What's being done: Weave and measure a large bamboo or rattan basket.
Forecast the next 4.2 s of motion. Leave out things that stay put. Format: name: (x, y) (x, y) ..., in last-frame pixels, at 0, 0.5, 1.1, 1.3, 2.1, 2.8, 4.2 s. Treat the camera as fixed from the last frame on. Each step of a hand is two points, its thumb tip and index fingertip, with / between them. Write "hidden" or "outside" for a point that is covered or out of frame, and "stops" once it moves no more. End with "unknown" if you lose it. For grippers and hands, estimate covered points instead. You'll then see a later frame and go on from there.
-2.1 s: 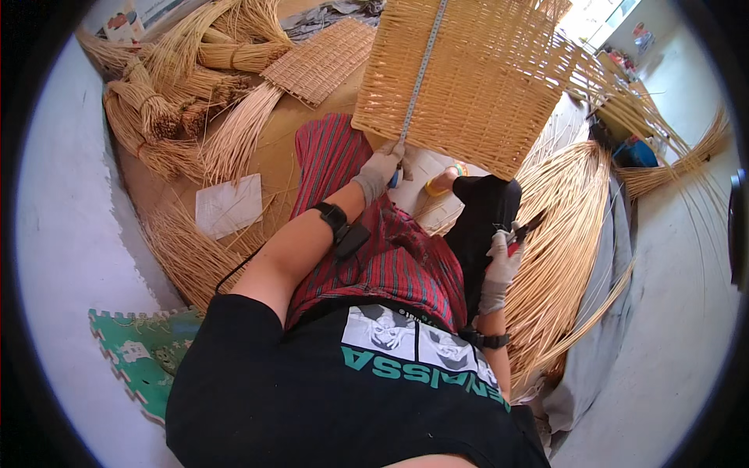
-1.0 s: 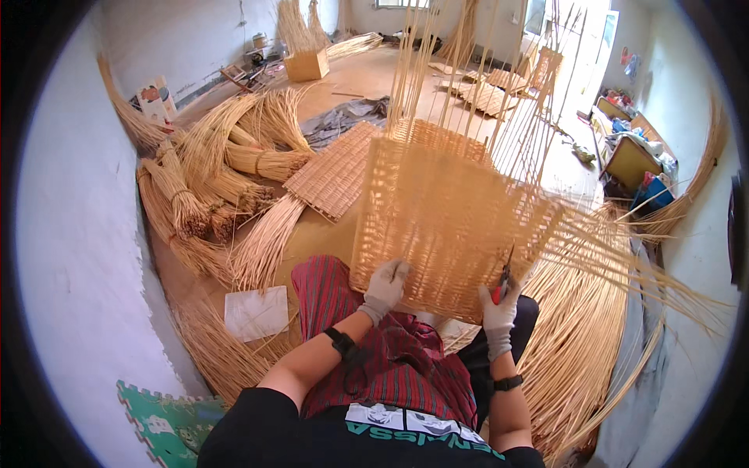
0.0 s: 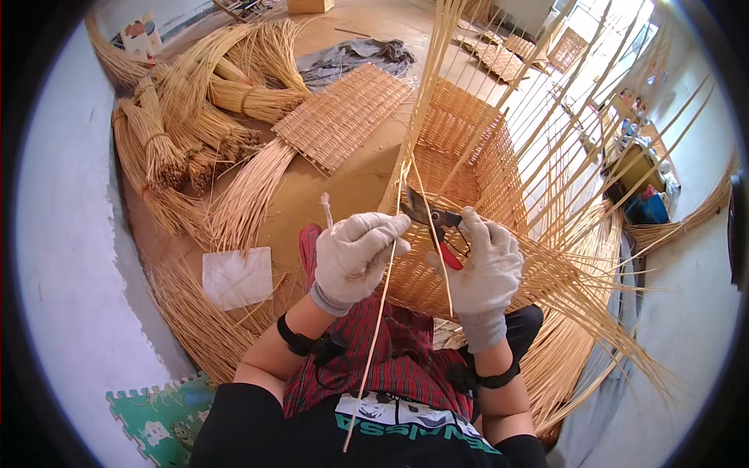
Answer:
large woven wicker basket: (466, 211) (466, 211) (466, 211) (466, 211) (489, 261) (477, 241) (522, 193)
blue tape measure: (385, 266) (360, 256) (281, 248) (264, 246) hidden hidden (557, 177)
red-handled pruning shears: (438, 228) (453, 240) (421, 172) (490, 195) (519, 218) (517, 289) (601, 141)
thin wicker strand offcut: (433, 234) (433, 234) (330, 218) hidden hidden hidden hidden
left hand: (399, 241)/(404, 224) (359, 221)/(360, 201) (351, 211)/(362, 205) (246, 207)/(258, 210) (459, 221)/(463, 203) (377, 232)/(366, 231) (584, 132)/(583, 132)
right hand: (436, 259)/(470, 214) (465, 265)/(485, 212) (463, 175)/(456, 160) (521, 205)/(521, 175) (534, 249)/(549, 217) (508, 296)/(522, 288) (597, 151)/(602, 133)

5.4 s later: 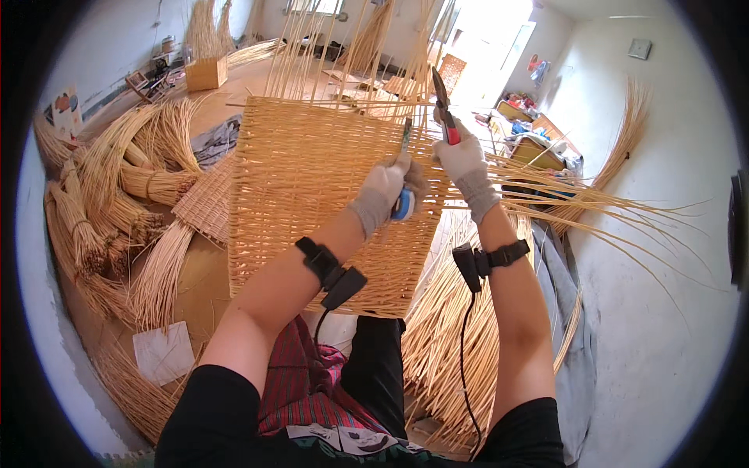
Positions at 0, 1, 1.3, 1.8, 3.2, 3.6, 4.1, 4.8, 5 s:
large woven wicker basket: (334, 199) (335, 255) (335, 255) (335, 255) (335, 255) (361, 241) (367, 278) (390, 279) (395, 276)
blue tape measure: (403, 205) (372, 339) (374, 340) (346, 336) (320, 296) hidden hidden hidden hidden
red-handled pruning shears: (446, 115) (429, 343) (427, 346) (428, 347) (415, 343) (359, 310) (345, 341) (371, 271) (373, 268)
left hand: (406, 152)/(419, 170) (375, 309)/(382, 310) (372, 311)/(380, 316) (343, 307)/(351, 315) (327, 280)/(327, 280) (292, 201)/(291, 191) (322, 230)/(323, 205) (331, 209)/(330, 198) (335, 231)/(341, 206)
right hand: (438, 144)/(439, 119) (405, 353)/(400, 344) (402, 354)/(395, 345) (402, 355)/(397, 346) (392, 345)/(392, 337) (335, 325)/(345, 317) (331, 361)/(335, 346) (357, 281)/(354, 289) (357, 281)/(356, 290)

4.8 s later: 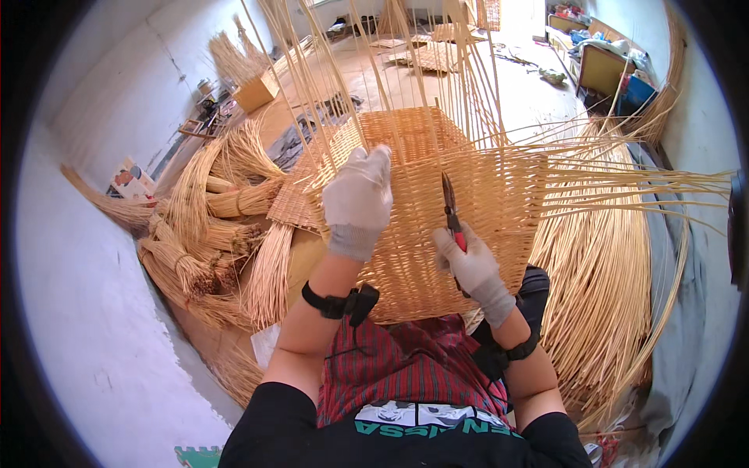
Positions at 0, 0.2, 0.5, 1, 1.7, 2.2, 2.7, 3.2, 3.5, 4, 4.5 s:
large woven wicker basket: (427, 216) (431, 213) (437, 209) (444, 213) (459, 211) (469, 207) (448, 207) (452, 207) (437, 204) (433, 209) (428, 204)
red-handled pruning shears: (453, 218) (465, 211) (470, 202) (520, 185) (584, 192) (609, 143) (599, 212) (560, 165) (573, 116) (549, 115) (583, 123)
left hand: (387, 164)/(382, 153) (399, 184)/(396, 157) (422, 177)/(416, 166) (416, 171)/(420, 158) (439, 167)/(446, 152) (476, 143)/(470, 141) (506, 148)/(508, 141) (458, 182)/(458, 173) (479, 155)/(471, 141) (477, 152)/(470, 146) (505, 158)/(509, 148)
right hand: (437, 231)/(441, 240) (439, 231)/(445, 241) (439, 225)/(444, 231) (467, 208)/(475, 219) (504, 217)/(502, 227) (536, 163)/(551, 143) (512, 252)/(541, 238) (489, 209)/(518, 185) (568, 128)/(561, 114) (549, 101)/(536, 97) (598, 109)/(585, 99)

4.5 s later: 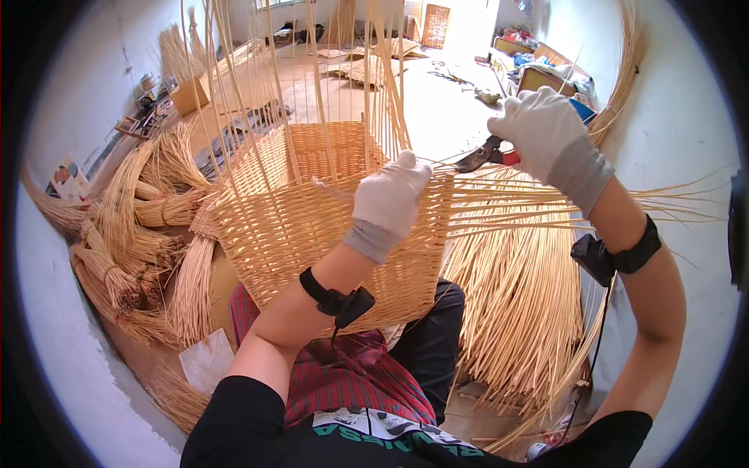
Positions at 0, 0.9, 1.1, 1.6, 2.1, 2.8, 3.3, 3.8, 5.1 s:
large woven wicker basket: (334, 228) (333, 236) (329, 239) (329, 239) (336, 239) (327, 181) (323, 164) (342, 164) (309, 189)
blue tape measure: hidden hidden hidden hidden (408, 276) (395, 282) (392, 292) (346, 315) (345, 245)
red-handled pruning shears: (488, 156) (505, 304) (514, 336) stops
left hand: (415, 182)/(420, 172) (411, 226)/(419, 204) (433, 290)/(435, 264) (414, 310)/(406, 306) (345, 326)/(360, 334) (318, 237)/(332, 249) (322, 250)/(335, 267) (310, 262)/(339, 272) (274, 186)/(268, 167)
right hand: (521, 133)/(508, 123) (494, 314)/(515, 298) (479, 304)/(490, 283) (407, 318)/(405, 287) (402, 244)/(395, 265) (387, 249)/(381, 264) (387, 261)/(378, 265) (338, 282)/(329, 293) (346, 206)/(339, 221)

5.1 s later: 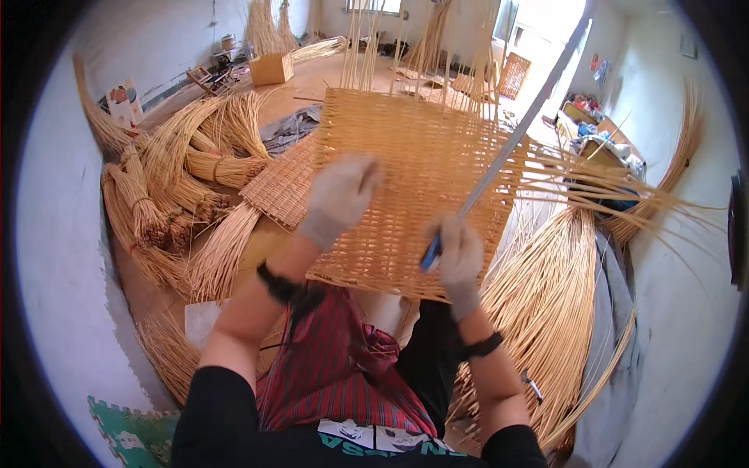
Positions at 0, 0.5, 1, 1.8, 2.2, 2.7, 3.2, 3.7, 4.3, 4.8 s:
large woven wicker basket: (415, 193) (411, 189) (417, 223) (383, 248) (378, 244) (413, 244) (444, 241) (391, 229) (369, 270) (405, 255)
blue tape measure: (432, 252) (433, 149) (450, 277) (463, 289) (462, 274) (533, 279) (530, 309) (481, 410) (486, 368) (462, 381)
left hand: (380, 179)/(377, 160) (414, 110)/(405, 109) (407, 160)/(401, 150) (303, 238)/(297, 214) (297, 230)/(295, 216) (275, 227)/(272, 217) (293, 231)/(285, 216) (489, 289)/(500, 250) (415, 216)/(412, 142) (419, 276)/(367, 205)
right hand: (447, 218)/(430, 229) (435, 116)/(434, 121) (439, 260)/(431, 256) (460, 288)/(463, 289) (457, 271)/(462, 273) (523, 278)/(530, 280) (525, 310)/(525, 309) (483, 386)/(471, 396) (513, 350)/(499, 349) (492, 366)/(468, 366)

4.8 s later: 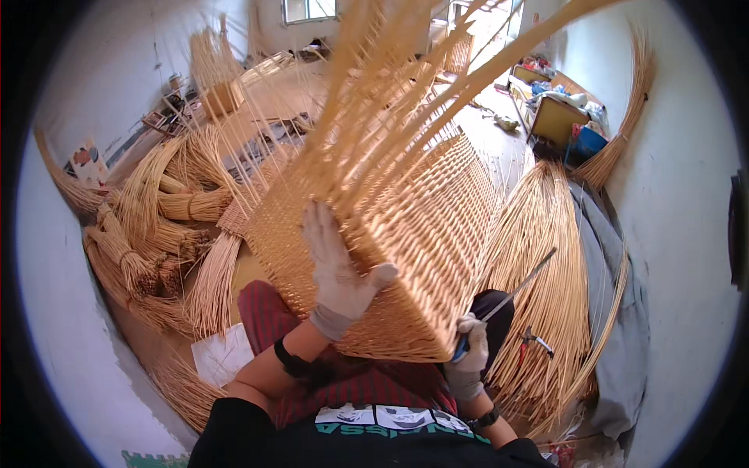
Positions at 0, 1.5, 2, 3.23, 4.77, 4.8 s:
large woven wicker basket: (374, 240) (352, 244) (341, 242) (342, 252) (363, 253) (362, 251)
blue tape measure: (461, 346) (489, 245) (493, 242) (483, 174) (487, 207) (485, 207)
left hand: (389, 255)/(327, 202) (233, 255)/(217, 264) (243, 255)/(228, 263) (208, 209)/(190, 229) (337, 244)/(334, 222) (355, 242)/(353, 214)
right hand: (485, 325)/(463, 331) (488, 230)/(488, 237) (493, 227)/(494, 231) (475, 156)/(472, 164) (491, 182)/(482, 190) (490, 182)/(482, 189)

